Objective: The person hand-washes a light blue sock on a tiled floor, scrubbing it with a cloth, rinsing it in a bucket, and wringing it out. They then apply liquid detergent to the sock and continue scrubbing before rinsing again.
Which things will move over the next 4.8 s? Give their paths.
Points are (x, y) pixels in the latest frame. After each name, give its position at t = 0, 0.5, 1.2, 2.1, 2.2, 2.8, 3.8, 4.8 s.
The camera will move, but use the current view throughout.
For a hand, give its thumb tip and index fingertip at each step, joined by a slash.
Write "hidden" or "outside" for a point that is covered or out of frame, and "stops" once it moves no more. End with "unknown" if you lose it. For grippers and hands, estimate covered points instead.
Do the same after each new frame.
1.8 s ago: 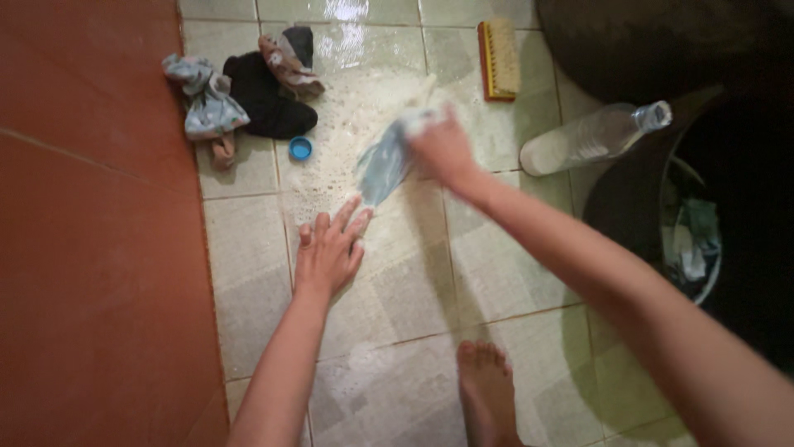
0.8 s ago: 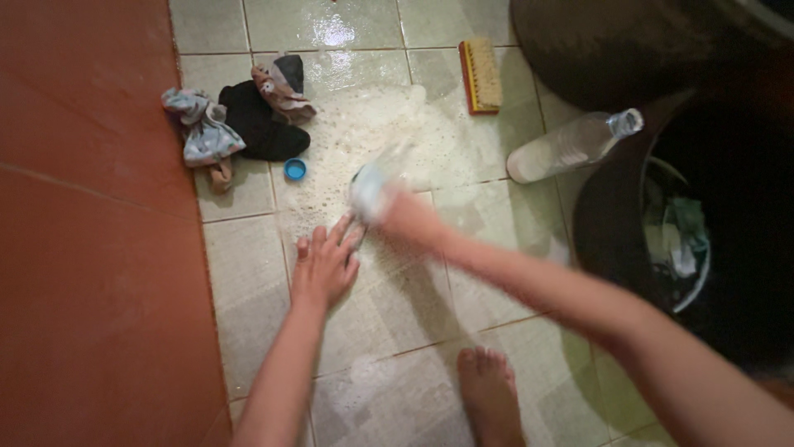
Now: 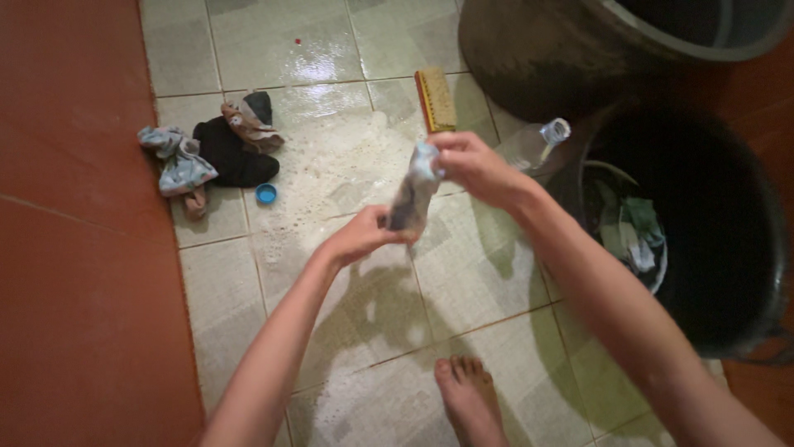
light blue patterned sock: (414, 192) (397, 216) (416, 255) (398, 226) (352, 193) (193, 141) hidden hidden
light blue sock with dark stains: (643, 220) (643, 220) (643, 220) (643, 220) (643, 220) (643, 220) (634, 222) (606, 233)
left hand: (412, 236)/(415, 224) (399, 202)/(417, 204) (427, 272)/(418, 267) (393, 228)/(400, 235) (341, 201)/(357, 212) (168, 142)/(199, 155) (578, 265)/(579, 287) (616, 204)/(622, 223)
right hand: (431, 167)/(416, 167) (429, 249)/(409, 240) (427, 263)/(430, 258) (452, 280)/(439, 263) (450, 296)/(442, 284) (441, 290)/(439, 280) (650, 245)/(656, 235) (619, 232)/(620, 236)

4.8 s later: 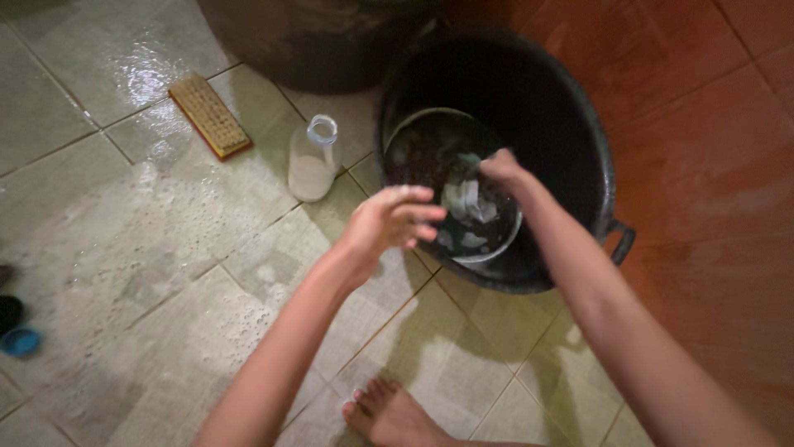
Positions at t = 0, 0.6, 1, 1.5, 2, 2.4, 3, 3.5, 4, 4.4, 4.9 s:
light blue sock with dark stains: (471, 168) (369, 261) (211, 316) (192, 310) (199, 285) (214, 289) (192, 287) (171, 302) (168, 307) (182, 305) (175, 306)
left hand: (405, 189)/(430, 197) (268, 303)/(280, 248) (204, 309)/(213, 286) (153, 322)/(157, 314) (183, 285)/(192, 278) (199, 290)/(197, 286) (157, 258)/(186, 252) (159, 268)/(184, 261) (150, 271)/(174, 273) (169, 285)/(182, 287) (146, 289)/(162, 281)
right hand: (476, 166)/(481, 169) (403, 202)/(403, 204) (240, 288)/(239, 280) (203, 288)/(223, 287) (238, 260)/(231, 244) (238, 254)/(237, 244) (218, 247)/(210, 262) (177, 316)/(192, 281) (215, 261)/(218, 265) (210, 264)/(201, 267) (221, 275)/(223, 275)

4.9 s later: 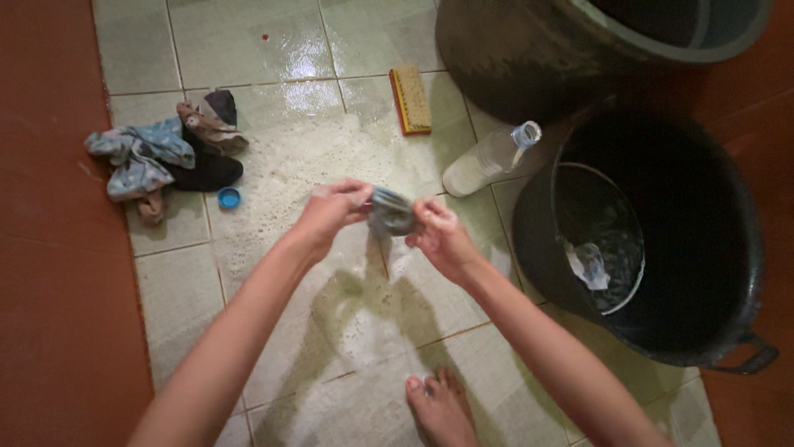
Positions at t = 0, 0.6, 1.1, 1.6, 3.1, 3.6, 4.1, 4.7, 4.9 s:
light blue sock with dark stains: (391, 211) (375, 218) (359, 204) (350, 205) (376, 207) (374, 211) (381, 186) (391, 194) (403, 192)
left hand: (367, 191)/(373, 192) (358, 175)/(371, 183) (342, 166)/(349, 169) (290, 174)/(299, 177) (325, 201)/(337, 196) (353, 210)/(356, 214) (302, 186)/(319, 183) (332, 182)/(340, 184) (346, 193)/(354, 200)
right hand: (421, 207)/(418, 207) (394, 206)/(373, 197) (389, 206)/(377, 210) (404, 202)/(402, 203) (421, 199)/(440, 170) (399, 201)/(419, 167) (446, 182)/(439, 174) (422, 181)/(408, 165) (414, 180)/(418, 151)

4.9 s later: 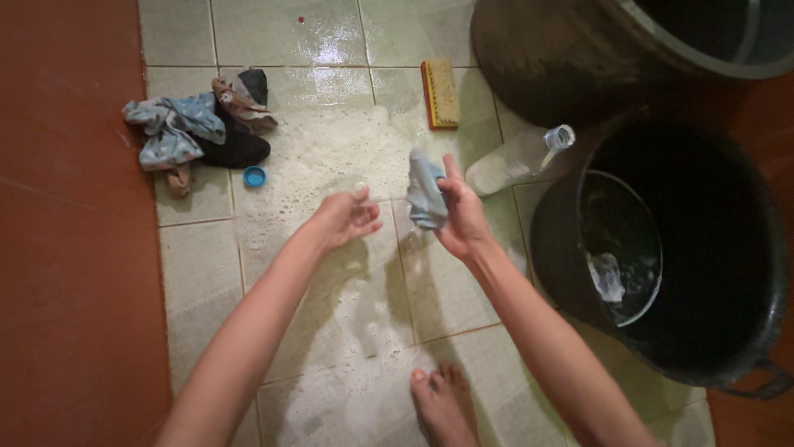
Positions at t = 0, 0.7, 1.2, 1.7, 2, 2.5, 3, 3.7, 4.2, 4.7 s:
light blue sock with dark stains: (426, 192) (417, 174) (399, 185) (405, 215) (412, 209) (407, 205) (409, 205) (410, 207) (413, 201) (420, 215)
left hand: (367, 188)/(374, 197) (336, 171)/(346, 165) (326, 163)/(347, 165) (389, 199)/(396, 192) (413, 217)/(412, 200) (412, 195)/(404, 194) (380, 190)/(387, 198) (367, 189)/(373, 172) (347, 198)/(359, 169) (360, 209)/(381, 176)
right hand: (440, 181)/(444, 153) (479, 176)/(475, 161) (457, 193)/(442, 184) (417, 201)/(406, 196) (434, 194)/(410, 190) (418, 201)/(409, 193) (430, 193)/(419, 197) (439, 221)/(446, 194) (473, 204)/(474, 187) (476, 203)/(467, 185)

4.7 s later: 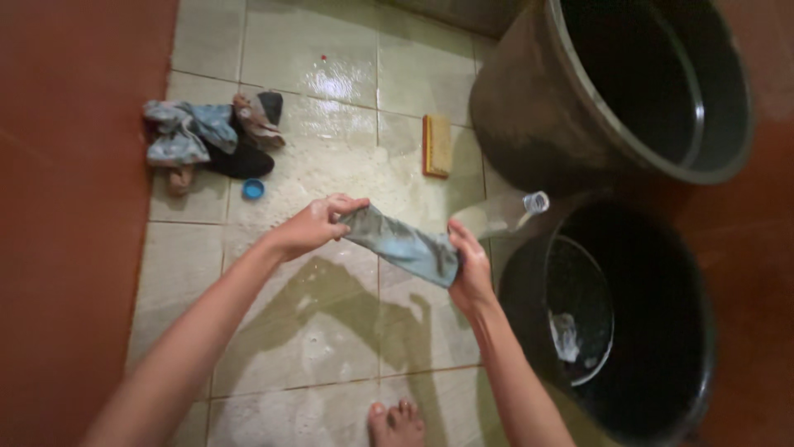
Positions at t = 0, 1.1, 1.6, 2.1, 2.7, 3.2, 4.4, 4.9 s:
light blue sock with dark stains: (401, 245) (390, 219) (403, 212) (414, 225) (398, 231) (393, 227) (373, 208) (377, 216)
left hand: (345, 232)/(369, 204) (338, 225)/(328, 203) (336, 233)/(357, 202) (368, 216)/(359, 204) (324, 197)/(323, 198) (310, 196)/(307, 195) (345, 238)/(337, 209) (345, 244)/(329, 206)
right hand: (454, 239)/(448, 222) (424, 216)/(440, 175) (434, 201)/(446, 166) (441, 211)/(451, 173) (440, 224)/(452, 187) (457, 209)/(469, 187) (384, 222)/(386, 198) (412, 230)/(414, 217)

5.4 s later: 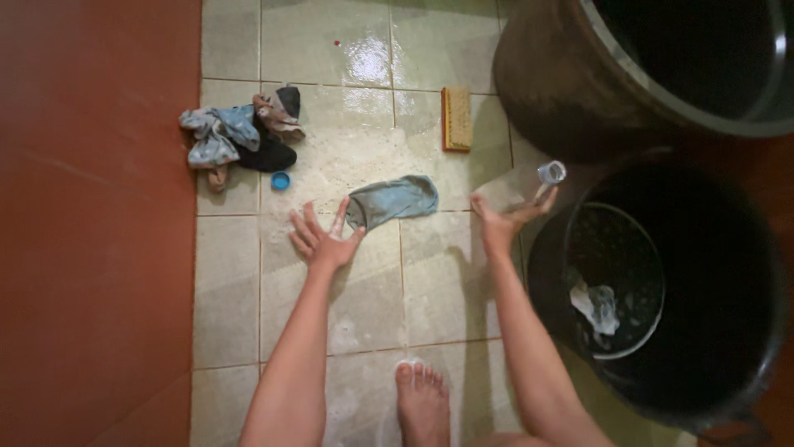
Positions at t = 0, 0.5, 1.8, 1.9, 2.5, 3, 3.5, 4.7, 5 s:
clear plastic detergent bottle: (516, 190) (451, 205) (457, 188) (456, 187) (454, 190) (456, 191) (514, 181) (521, 190) (521, 190)
right hand: (473, 195)/(557, 191) (438, 235)/(419, 178) (447, 212)/(400, 166) (450, 213)/(401, 164) (449, 216)/(398, 170) (450, 220)/(401, 171) (485, 187)/(530, 164) (421, 190)/(421, 187) (431, 188)/(415, 192)

